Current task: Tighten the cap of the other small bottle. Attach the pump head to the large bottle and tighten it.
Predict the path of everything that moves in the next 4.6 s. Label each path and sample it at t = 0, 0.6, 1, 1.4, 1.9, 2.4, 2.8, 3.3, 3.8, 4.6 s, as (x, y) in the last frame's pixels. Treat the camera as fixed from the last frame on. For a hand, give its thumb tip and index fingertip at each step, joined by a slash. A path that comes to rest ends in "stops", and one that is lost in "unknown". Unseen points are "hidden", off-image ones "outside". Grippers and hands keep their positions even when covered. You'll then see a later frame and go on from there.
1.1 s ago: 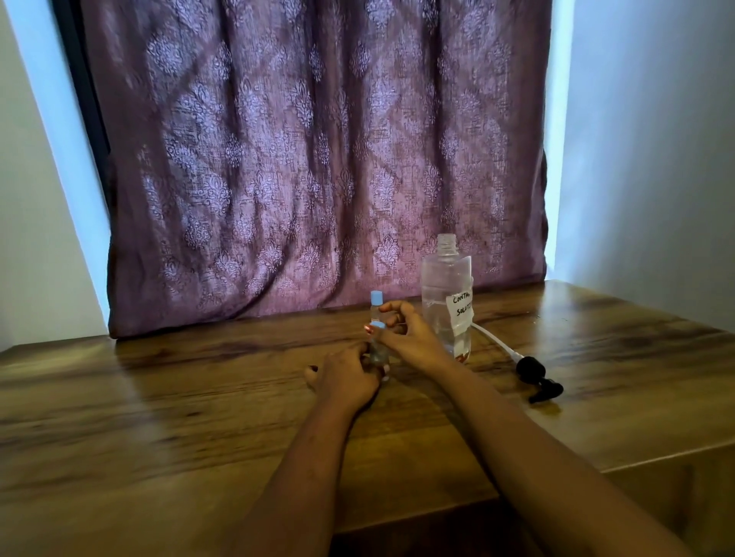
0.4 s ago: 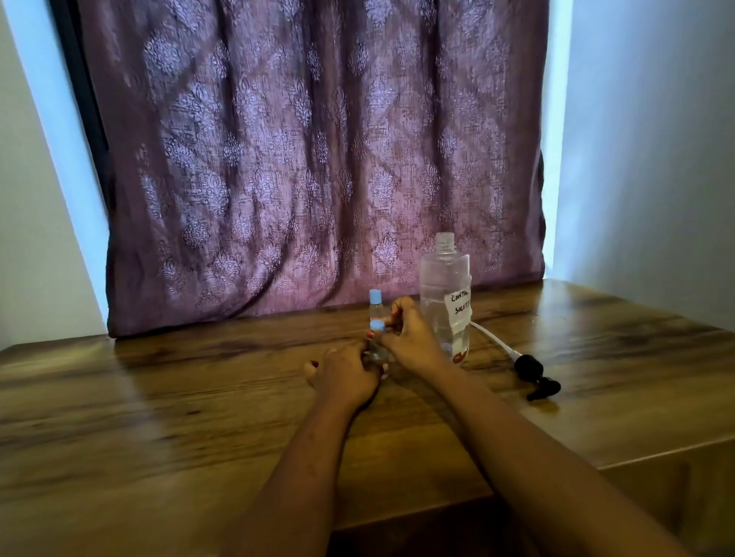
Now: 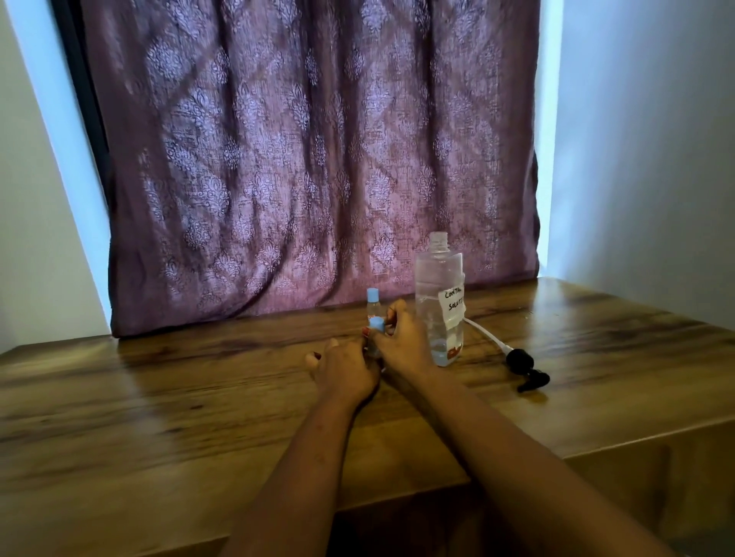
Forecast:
small clear bottle with blue cap: (376, 340) (342, 339) (339, 314) stops
black pump head with white tube: (520, 362) (520, 362) (513, 350) (506, 338) (498, 322) (521, 143) (490, 124) (427, 181) (428, 222) (428, 223)
large clear bottle with handwritten label: (440, 301) (440, 301) (433, 295) (430, 278) (426, 272) (428, 268) (431, 263) (433, 264) (431, 273) (434, 280)
left hand: (376, 353)/(369, 349) (356, 348)/(341, 347) (350, 319)/(344, 324) (347, 323)/(328, 324) (427, 251)/(394, 248) (438, 237)/(429, 241) (439, 242)/(426, 234) (433, 244)/(428, 241) (432, 241)/(420, 256) (431, 262)/(425, 253)
right hand: (365, 328)/(386, 323) (445, 339)/(450, 326) (414, 325)/(441, 302) (420, 319)/(433, 298) (482, 323)/(494, 305) (505, 156)/(505, 148) (480, 141)/(479, 136) (424, 192)/(423, 175) (424, 233)/(428, 215) (422, 236)/(427, 222)

